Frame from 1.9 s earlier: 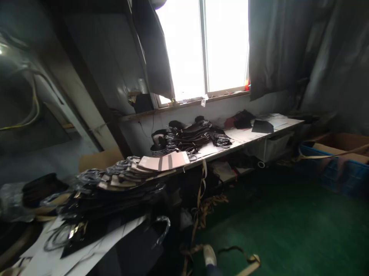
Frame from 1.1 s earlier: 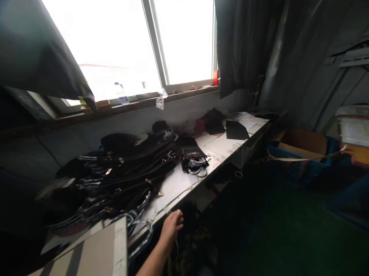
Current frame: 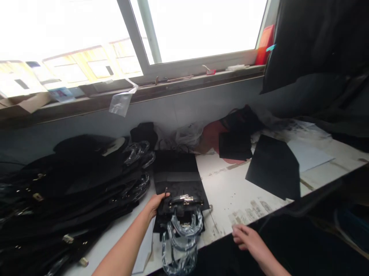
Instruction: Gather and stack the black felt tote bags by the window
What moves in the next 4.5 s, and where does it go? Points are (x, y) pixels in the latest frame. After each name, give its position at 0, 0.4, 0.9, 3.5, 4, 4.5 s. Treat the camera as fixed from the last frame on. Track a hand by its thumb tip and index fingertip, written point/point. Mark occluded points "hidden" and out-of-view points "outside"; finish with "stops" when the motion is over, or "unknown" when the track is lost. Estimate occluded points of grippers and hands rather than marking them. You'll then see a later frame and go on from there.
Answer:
small stack of black tote bags: (179, 186) (182, 213) (189, 215) hidden hidden hidden
stack of black tote bags with gold clasps: (75, 178) (75, 178) (75, 178) (75, 178) (75, 178) (101, 185)
left hand: (171, 195)/(169, 198) (171, 216)/(171, 215) (175, 218)/(174, 213) (127, 213)/(126, 219) (67, 217)/(80, 216) (71, 195)/(78, 198)
right hand: (233, 229)/(231, 231) (200, 208)/(202, 204) (200, 213)/(203, 207) unknown

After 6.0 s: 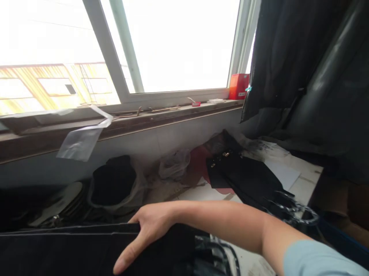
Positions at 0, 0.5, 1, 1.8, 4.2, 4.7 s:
stack of black tote bags with gold clasps: (98, 251) (245, 170) (258, 168) (244, 166) hidden hidden
right hand: outside/(126, 259) (273, 157)/(263, 161) (262, 162)/(260, 163) (236, 154)/(236, 155) outside outside

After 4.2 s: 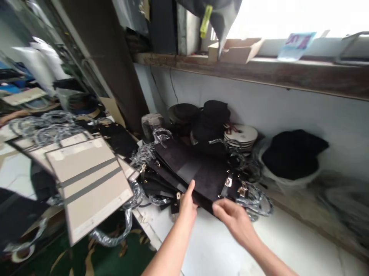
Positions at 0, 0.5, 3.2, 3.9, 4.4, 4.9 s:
right hand: (216, 205)/(215, 211) (242, 210)/(231, 209) unknown

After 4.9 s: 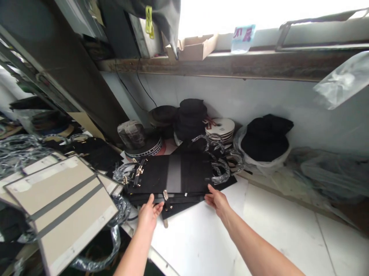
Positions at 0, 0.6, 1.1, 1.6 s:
stack of black tote bags with wrapped handles: (174, 176) (175, 177) (171, 179) (196, 198)
left hand: (156, 194)/(155, 199) (175, 155)/(170, 150) (186, 152)/(184, 152) (218, 196)/(218, 185)
right hand: (208, 184)/(211, 191) (205, 192)/(197, 200) (205, 194)/(198, 203) (223, 223)/(212, 225)

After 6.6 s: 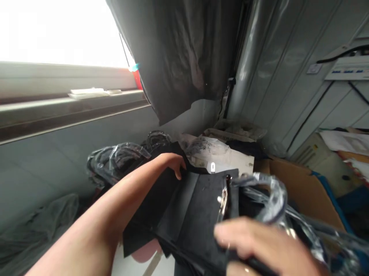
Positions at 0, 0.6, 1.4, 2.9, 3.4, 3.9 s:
stack of black tote bags with wrapped handles: (187, 207) (193, 215) (181, 216) (187, 195) (195, 188) (193, 191)
left hand: (181, 183)/(186, 173) (183, 189)/(188, 179) (127, 236)/(133, 224) unknown
right hand: (234, 264)/(221, 219) (216, 194)/(217, 194) (181, 188)/(182, 192) (182, 170)/(183, 165) (185, 168)/(190, 167) (188, 174)/(191, 183)

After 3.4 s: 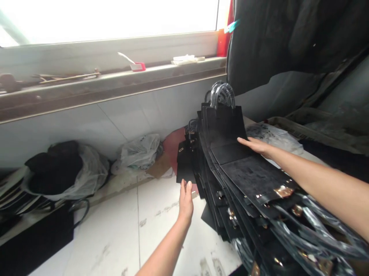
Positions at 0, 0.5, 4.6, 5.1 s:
left hand: (189, 183)/(184, 180) (195, 195)/(193, 192) unknown
right hand: (238, 139)/(240, 141) (239, 145)/(237, 153) unknown

